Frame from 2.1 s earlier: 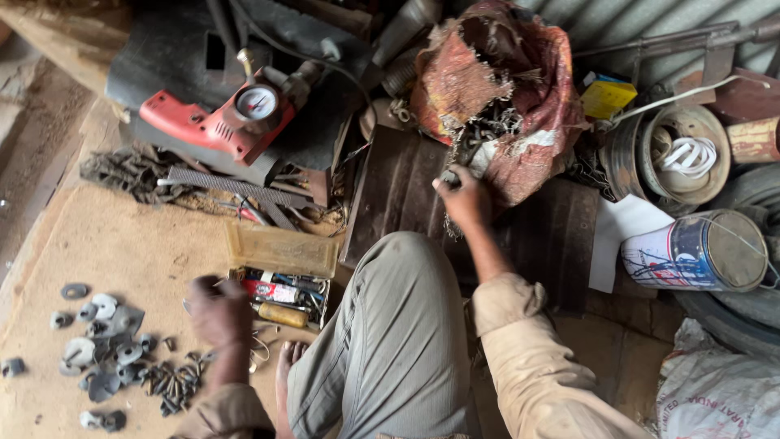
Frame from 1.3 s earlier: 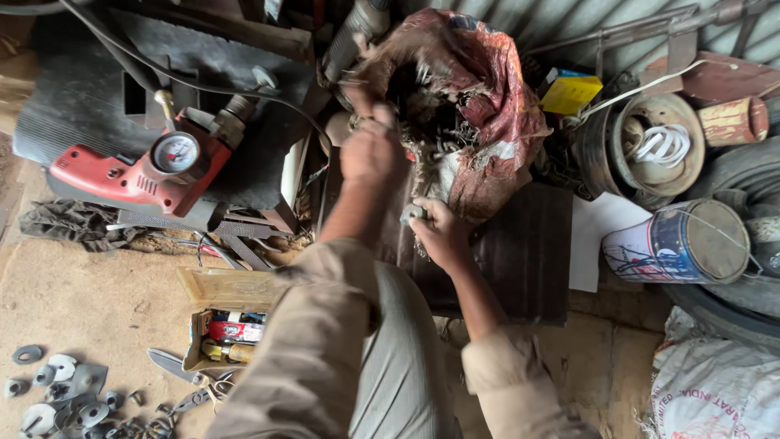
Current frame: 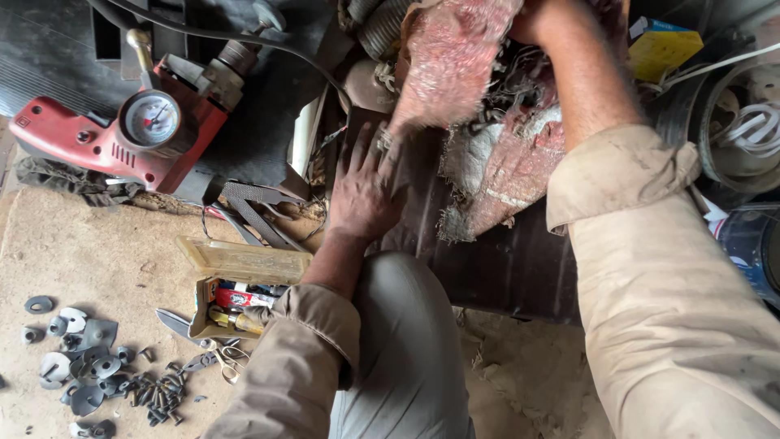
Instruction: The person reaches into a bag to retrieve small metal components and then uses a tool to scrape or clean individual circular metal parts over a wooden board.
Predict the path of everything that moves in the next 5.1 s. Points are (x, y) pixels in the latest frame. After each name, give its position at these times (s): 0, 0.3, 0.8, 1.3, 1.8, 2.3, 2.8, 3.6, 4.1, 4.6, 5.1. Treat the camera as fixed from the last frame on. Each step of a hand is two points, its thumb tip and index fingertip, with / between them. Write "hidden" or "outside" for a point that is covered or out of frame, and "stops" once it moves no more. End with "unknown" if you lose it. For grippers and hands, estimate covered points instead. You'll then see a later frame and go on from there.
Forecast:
torn red woven sack: (500, 98) (508, 103) (538, 81) (543, 81) (532, 95) (537, 83) (530, 91) (485, 100) (484, 84) (491, 94) (494, 76)
left hand: (410, 189)/(397, 127) (418, 203)/(402, 146) (417, 202)/(404, 144) (415, 203)/(401, 144) (421, 203)/(405, 145) (419, 203)/(404, 144) (420, 204)/(406, 145) (412, 209)/(401, 148) (431, 212)/(415, 150) (425, 195)/(412, 187) (426, 27)/outside
right hand: (526, 25)/(523, 9) (546, 31)/(545, 14) (559, 31)/(563, 12) (557, 31)/(562, 13) (587, 28)/(594, 7) (564, 69)/(572, 51) (562, 51)/(573, 32) (504, 139)/(513, 123) (530, 75)/(547, 63) (490, 109)/(507, 94) (461, 105)/(483, 109)

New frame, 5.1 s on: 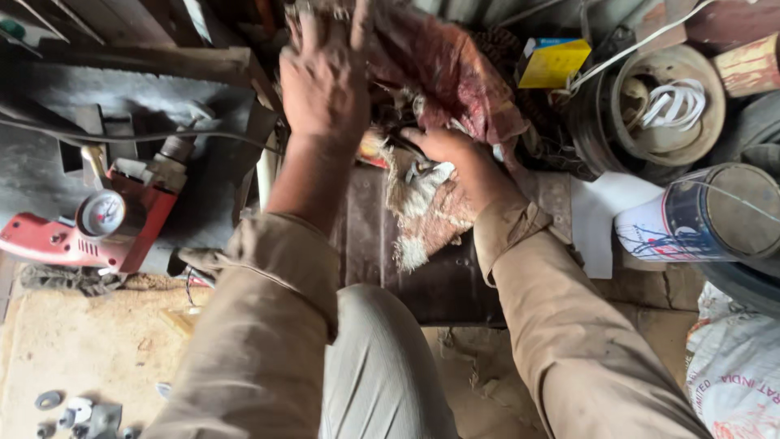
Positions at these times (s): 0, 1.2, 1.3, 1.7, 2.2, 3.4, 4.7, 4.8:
torn red woven sack: (420, 104) (442, 75) (440, 75) (460, 83) (464, 94) (463, 93) (440, 102) (440, 94)
left hand: (345, 78)/outside (350, 78)/(368, 17) (344, 77)/(369, 12) (368, 213)/(369, 165) (356, 245)/(345, 202) (355, 245)/(343, 204) (365, 224)/(363, 209) (399, 203)/(408, 180)
right hand: (407, 133)/(430, 132) (431, 43)/(454, 5) (450, 32)/outside (474, 65)/(491, 33) (489, 113)/(497, 89) (471, 97)/(479, 84) (428, 158)/(435, 138) (428, 147)/(436, 127)

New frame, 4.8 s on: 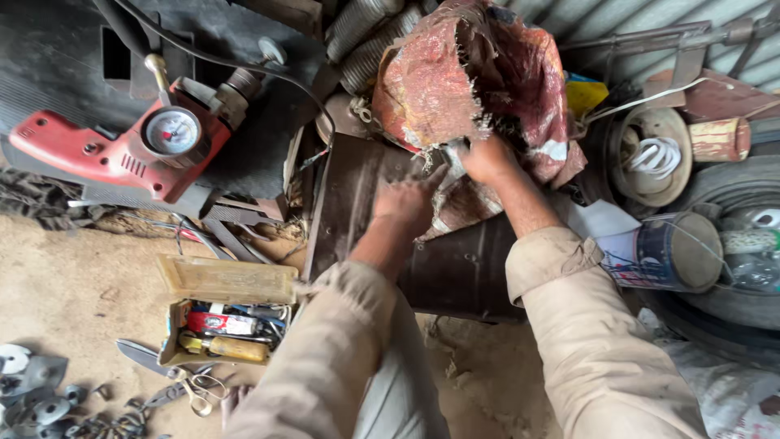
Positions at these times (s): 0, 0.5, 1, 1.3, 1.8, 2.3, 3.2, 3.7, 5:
torn red woven sack: (475, 98) (482, 101) (469, 102) (470, 107) (466, 111) (484, 109) (467, 111) (460, 116) (462, 101)
left hand: (419, 195)/(430, 174) (432, 184)/(426, 180) (421, 191)/(415, 187) (424, 188)/(414, 171) (420, 207)/(419, 147) (425, 189)/(373, 127) (431, 185)/(397, 158) (415, 182)/(396, 175) (395, 157)/(340, 127)
right hand: (453, 147)/(463, 129) (468, 117)/(479, 102) (449, 146)/(461, 130) (463, 117)/(478, 104) (468, 115)/(479, 101) (460, 131)/(458, 119) (458, 140)/(458, 133) (488, 107)/(479, 100) (463, 105)/(457, 105)

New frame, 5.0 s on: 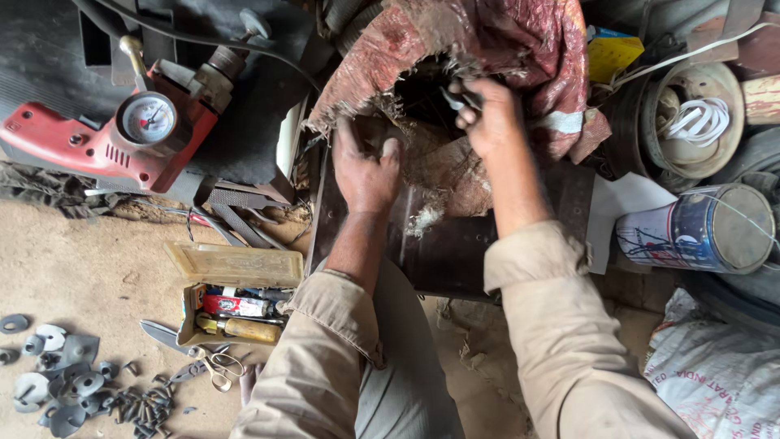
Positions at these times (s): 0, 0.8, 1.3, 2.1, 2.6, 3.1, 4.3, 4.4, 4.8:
torn red woven sack: (463, 79) (469, 78) (468, 76) (480, 86) (487, 93) (481, 96) (485, 81) (489, 85) (500, 85)
left hand: (393, 142)/(336, 113) (383, 152)/(349, 122) (378, 157)/(351, 123) (386, 152)/(364, 113) (400, 171)/(397, 109) (404, 183)/(374, 125) (465, 193)/(450, 159) (451, 138)/(423, 92) (414, 91)/(387, 23)
right hand: (467, 83)/(461, 84) (425, 72)/(425, 67) (410, 107)/(413, 105) (510, 49)/(509, 52) (518, 51)/(505, 60) (535, 40)/(523, 51) (510, 66)/(507, 54) (531, 54)/(527, 40) (532, 66)/(525, 49)

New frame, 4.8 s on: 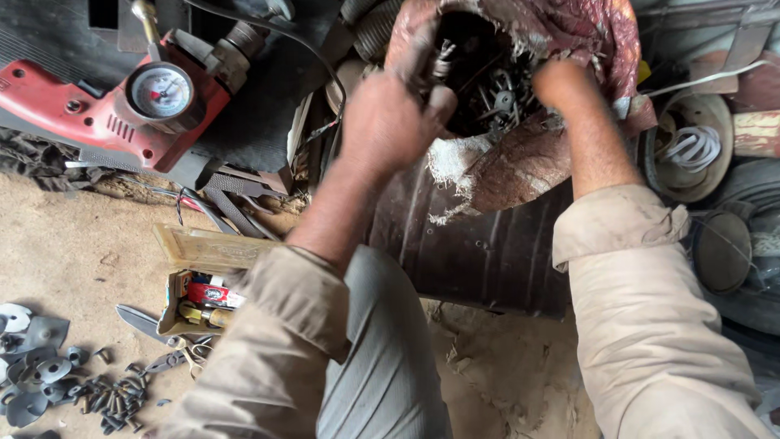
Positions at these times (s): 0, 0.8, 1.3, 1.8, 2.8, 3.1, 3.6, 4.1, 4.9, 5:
torn red woven sack: (512, 91) (515, 100) (506, 91) (505, 88) (491, 70) (480, 89) (480, 89) (480, 89) (509, 102) (513, 101)
left hand: (444, 91)/(424, 18) (395, 82)/(381, 78) (398, 120)/(388, 83) (402, 124)/(404, 75) (390, 213)/(381, 131) (280, 283)/(269, 235) (266, 288)/(278, 276) (375, 252)/(370, 220) (436, 215)/(439, 179) (437, 216)/(442, 175)
right hand: (547, 76)/(540, 58) (477, 93)/(473, 76) (505, 110)/(515, 94) (429, 72)/(437, 61) (507, 99)/(494, 94) (467, 130)/(455, 105) (329, 225)/(313, 203) (487, 121)/(479, 108) (507, 115)/(506, 100) (518, 108)/(518, 95)

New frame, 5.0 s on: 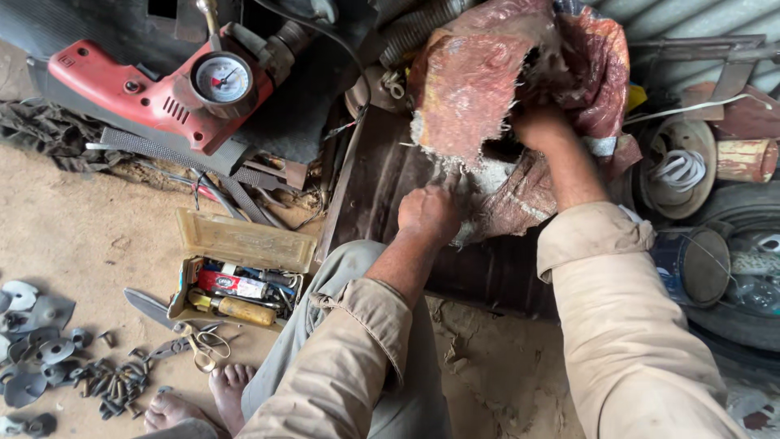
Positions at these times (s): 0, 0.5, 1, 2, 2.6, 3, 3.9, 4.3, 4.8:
torn red woven sack: (518, 110) (510, 110) (501, 114) (495, 115) (412, 79) stops
large brass-handled scissors: (179, 326) (179, 326) (179, 326) (179, 326) (179, 326) (179, 326) (166, 324) (173, 322) (48, 366)
dark round-based valve pieces: hidden hidden hidden hidden (476, 131) outside outside outside outside
left hand: (445, 210)/(451, 173) (450, 211)/(449, 207) (458, 207)/(448, 205) (447, 189)/(456, 119) (406, 161)/(401, 146) outside outside outside outside
right hand: (521, 117)/(521, 105) (521, 145)/(522, 138) (516, 126)/(520, 121) (494, 144)/(499, 145) (486, 135)/(483, 142) (36, 305)/(44, 307) (195, 351)/(205, 336) (176, 351)/(182, 337) (75, 401)/(83, 393)

